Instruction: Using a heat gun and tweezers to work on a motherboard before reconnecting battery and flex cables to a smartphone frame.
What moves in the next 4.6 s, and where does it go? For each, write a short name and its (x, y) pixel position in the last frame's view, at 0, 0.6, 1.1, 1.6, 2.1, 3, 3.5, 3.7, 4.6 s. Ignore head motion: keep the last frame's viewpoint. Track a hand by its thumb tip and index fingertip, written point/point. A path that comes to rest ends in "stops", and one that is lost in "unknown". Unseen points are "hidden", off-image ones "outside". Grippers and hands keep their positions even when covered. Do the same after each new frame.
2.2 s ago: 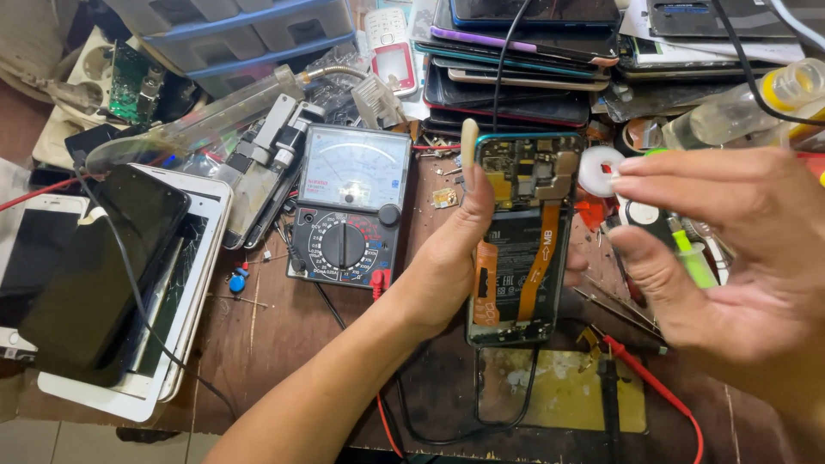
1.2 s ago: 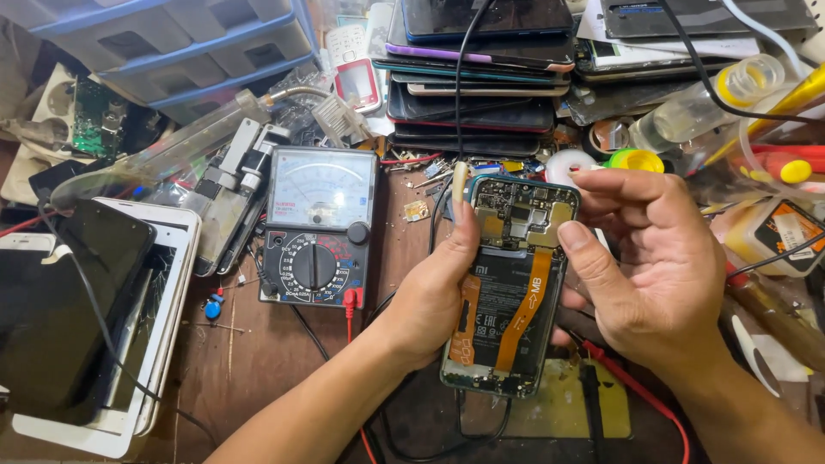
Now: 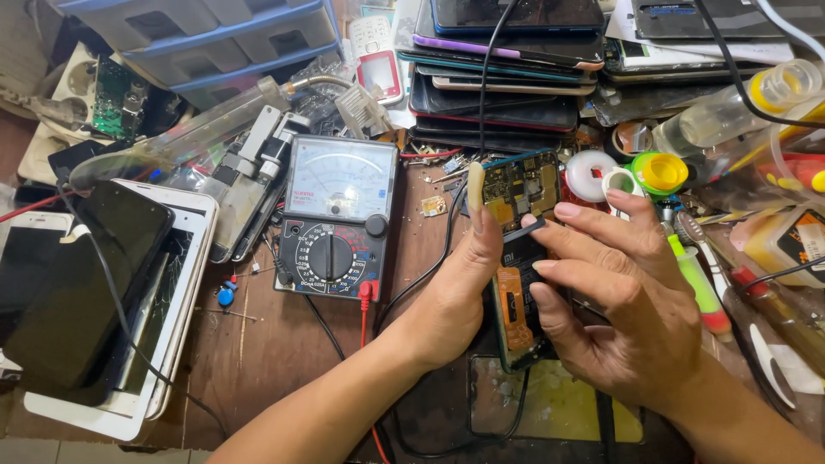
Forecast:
left hand: (491, 213)/(550, 175) (491, 211)/(552, 168) (488, 238)/(503, 280) (464, 195)/(467, 140) (534, 247)/(543, 195) (507, 209)/(511, 158) (507, 209)/(510, 158) (507, 211)/(508, 159) (506, 212)/(525, 166)
right hand: (539, 292)/(549, 270) (535, 292)/(546, 274) (542, 312)/(528, 283) (514, 303)/(535, 268) (571, 281)/(565, 276) (539, 270)/(576, 252) (536, 274)/(569, 260) (537, 274)/(565, 261) (530, 305)/(545, 274)

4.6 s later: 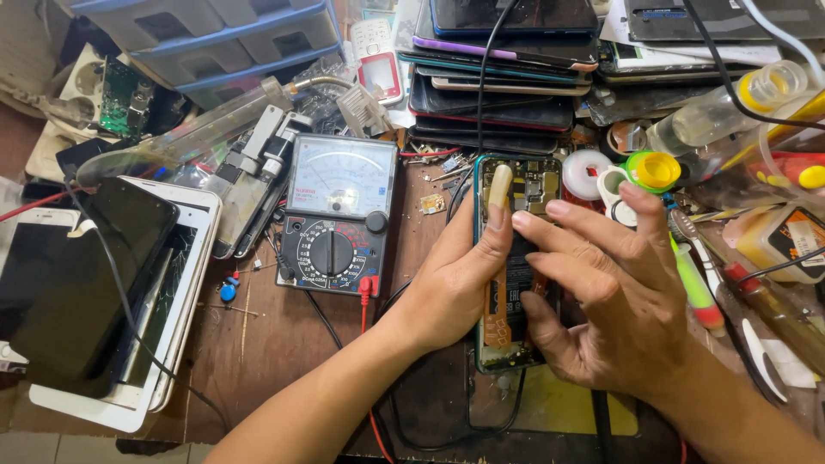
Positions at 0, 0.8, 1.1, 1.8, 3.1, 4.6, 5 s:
left hand: (502, 208)/(521, 164) (503, 211)/(522, 180) (509, 216)/(527, 185) (519, 225)/(535, 179) (503, 204)/(518, 159) (515, 213)/(536, 175) (514, 207)/(536, 172)
right hand: (526, 298)/(541, 268) (545, 267)/(573, 250) (546, 265)/(573, 248) (546, 278)/(551, 257) (577, 285)/(602, 265) (545, 282)/(559, 262) (545, 284)/(561, 263)

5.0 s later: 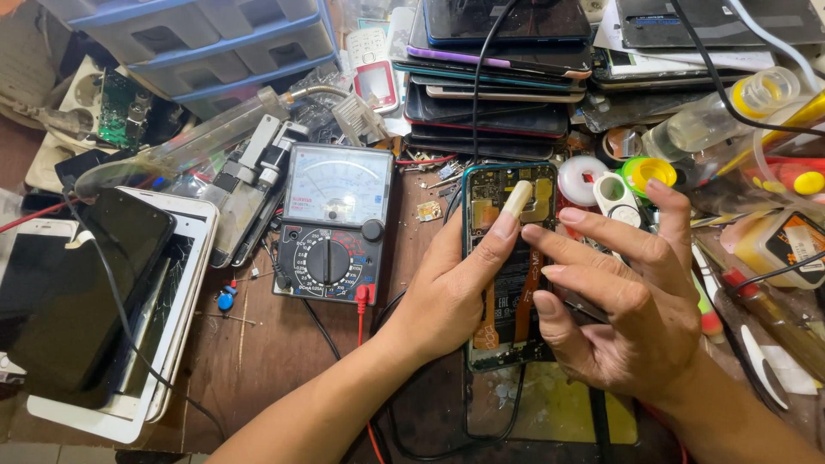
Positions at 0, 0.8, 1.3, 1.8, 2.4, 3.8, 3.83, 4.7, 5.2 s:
opened teal smartphone: (511, 267) (508, 268) (504, 259) (431, 194) (419, 202) (429, 230) (430, 230) (440, 221) (474, 204)
black charging cable: (516, 412) (516, 412) (516, 412) (516, 412) (516, 412) (575, 436) (573, 435) (561, 430) (565, 421)
left hand: (509, 219)/(532, 182) (509, 220)/(528, 182) (492, 216)/(507, 160) (491, 214)/(446, 120) (485, 203)/(437, 102) (360, 176)/(360, 151) (360, 175)/(359, 155) (377, 166)/(361, 159) (428, 191)/(380, 165)
right hand: (541, 295)/(556, 275) (527, 299)/(545, 274) (514, 306)/(542, 277) (571, 269)/(581, 254) (641, 328)/(651, 316) (587, 310)/(616, 265) (572, 308)/(593, 272) (541, 293)/(546, 274) (553, 270)/(580, 227)

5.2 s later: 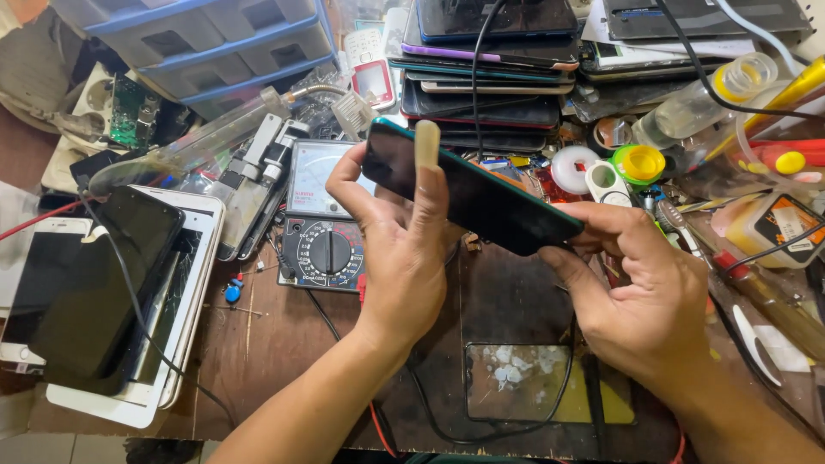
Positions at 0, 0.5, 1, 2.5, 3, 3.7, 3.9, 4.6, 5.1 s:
opened teal smartphone: (469, 189) (504, 175) (504, 179) (512, 185) stops
black charging cable: (561, 393) (579, 380) (583, 374) stops
left hand: (424, 175)/(379, 154) (412, 207)/(398, 140) (392, 215)/(406, 144) (415, 217)/(416, 145) (413, 218)/(412, 146) (412, 221)/(413, 145) (414, 220)/(412, 146) (388, 203)/(417, 143) (405, 219)/(415, 143)
right hand: (547, 252)/(572, 209) (574, 235)/(596, 169) (552, 254)/(595, 161) (548, 262)/(601, 169) stops

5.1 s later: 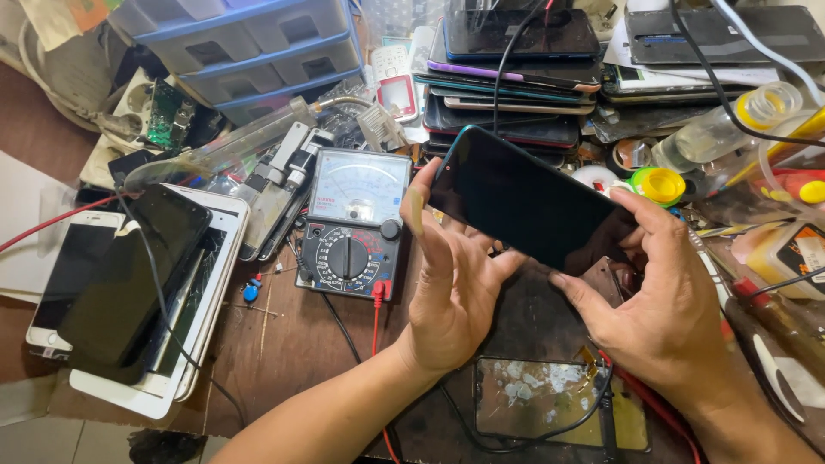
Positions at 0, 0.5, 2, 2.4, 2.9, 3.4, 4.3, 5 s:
opened teal smartphone: (531, 201) (533, 199) (541, 203) (543, 193) (546, 195) (544, 195) (541, 198) (489, 265)
black charging cable: (599, 397) (597, 399) (611, 415) (597, 412) (596, 411) (595, 411) (598, 411) (587, 447)
left hand: (427, 230)/(438, 157) (430, 229)/(440, 156) (401, 205)/(444, 150) (427, 249)/(452, 150) (443, 267)/(456, 157) (436, 262)/(457, 154) (409, 223)/(445, 153) (389, 214)/(441, 141)
right hand: (562, 284)/(623, 190) (562, 285)/(620, 187) (563, 290)/(631, 194) (551, 286)/(641, 198) (557, 284)/(641, 199) (554, 285)/(641, 198) (558, 289)/(638, 199) (569, 311)/(525, 307)

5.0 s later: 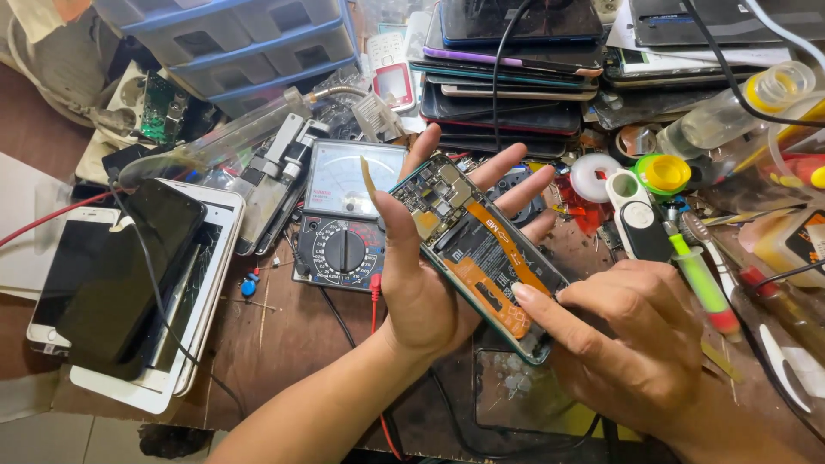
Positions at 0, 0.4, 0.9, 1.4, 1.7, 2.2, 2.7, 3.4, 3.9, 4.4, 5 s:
opened teal smartphone: (483, 255) (475, 260) (497, 279) (508, 302) (515, 310) (514, 308) (513, 306) (511, 304) (511, 303) (511, 302) (500, 290)
black charging cable: (583, 441) (549, 459) (433, 423) (417, 425) (420, 419) stops
left hand: (379, 204)/(434, 128) (362, 191)/(442, 143) (392, 200)/(476, 157) (414, 198)/(535, 179) (428, 201)/(562, 191) (420, 195)/(557, 185) (423, 192)/(555, 184) (420, 191)/(552, 184) (421, 191)/(552, 184) (421, 191)/(551, 180) (395, 189)/(516, 166)
right hand: (567, 301)/(521, 298) (527, 399)/(517, 321) (567, 404)/(543, 268) (579, 402)/(572, 263) (572, 393)/(566, 259) (563, 384)/(563, 260) (554, 383)/(551, 258) (552, 381)/(546, 258) (553, 379)/(553, 257) (549, 375)/(548, 255) (574, 380)/(574, 267)

